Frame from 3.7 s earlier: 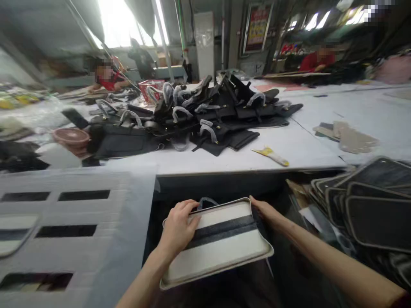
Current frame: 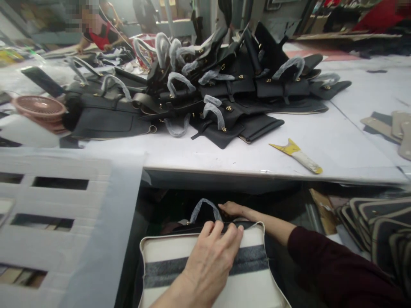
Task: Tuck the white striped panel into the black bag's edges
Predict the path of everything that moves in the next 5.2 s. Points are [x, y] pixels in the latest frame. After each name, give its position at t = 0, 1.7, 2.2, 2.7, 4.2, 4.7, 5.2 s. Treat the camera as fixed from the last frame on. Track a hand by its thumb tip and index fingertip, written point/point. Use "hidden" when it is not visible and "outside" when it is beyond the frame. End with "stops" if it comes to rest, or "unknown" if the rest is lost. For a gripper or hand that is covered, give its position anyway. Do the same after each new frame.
black bag with white striped panel: [207, 267] [201, 279] [199, 274] [186, 284] [173, 288] [182, 276] [193, 280]
right hand: [216, 206]/[219, 210] [185, 226]/[190, 228] [165, 235]/[165, 233] [161, 237]/[159, 232] [142, 245]/[143, 244] [134, 248]/[137, 243] [146, 245]/[150, 236]

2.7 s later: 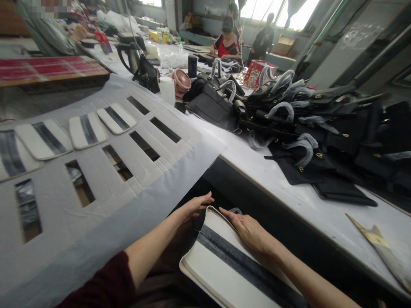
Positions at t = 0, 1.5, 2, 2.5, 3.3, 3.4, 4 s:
black bag with white striped panel: [236, 265] [230, 259] [228, 257] [237, 268] [257, 274] [256, 270] [255, 264]
right hand: [231, 215]/[220, 209] [220, 210]/[209, 209] [215, 208]/[206, 205] [218, 211]/[211, 207] [275, 251]/[260, 235] [275, 251]/[259, 236] [300, 263]/[280, 247]

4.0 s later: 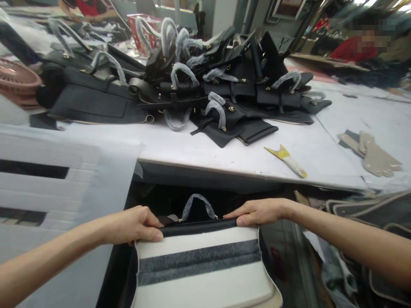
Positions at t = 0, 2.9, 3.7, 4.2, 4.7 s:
black bag with white striped panel: [202, 261] [209, 273] [211, 277] [207, 282] [203, 279]
left hand: [164, 237]/[156, 246] [251, 297]/outside [251, 296]/outside [248, 302]/outside outside

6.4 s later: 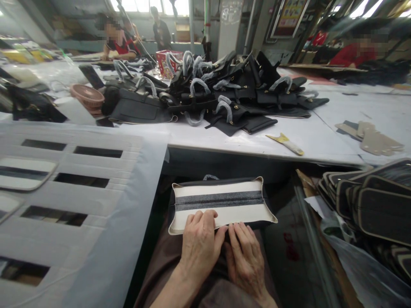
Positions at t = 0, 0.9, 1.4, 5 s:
black bag with white striped panel: [220, 204] [220, 202] [219, 203] [231, 198]
left hand: [222, 225]/[220, 220] [189, 231]/[189, 232] [183, 232]/[185, 232] [204, 232]/[211, 188]
right hand: [232, 245]/[230, 229] [210, 247]/[208, 231] [203, 248]/[200, 234] [217, 248]/[208, 239]

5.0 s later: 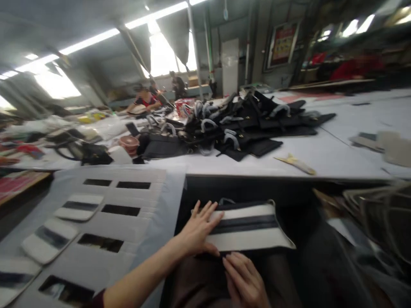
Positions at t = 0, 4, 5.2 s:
yellow scraper tool: [295, 163] [314, 253] [303, 265]
left hand: [221, 260]/[225, 216] [283, 238]/[300, 256] [290, 240]/[306, 257]
right hand: [235, 277]/[224, 266] [311, 259]/[315, 270] [299, 251]/[303, 276]

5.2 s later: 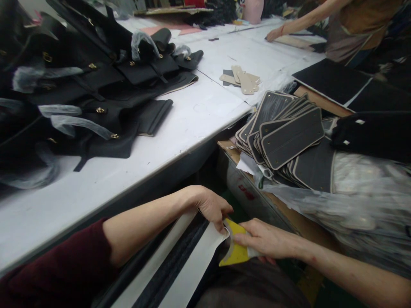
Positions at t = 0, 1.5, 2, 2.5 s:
black bag with white striped panel: [172, 267] [197, 227] [195, 227] [159, 296]
yellow scraper tool: [241, 246] [225, 233] [222, 249] [217, 268]
left hand: [225, 239]/[238, 227] [214, 231]/[234, 224] [228, 234]/[228, 230] [230, 208]/[225, 202]
right hand: [234, 236]/[243, 249] [217, 235]/[219, 243] unknown

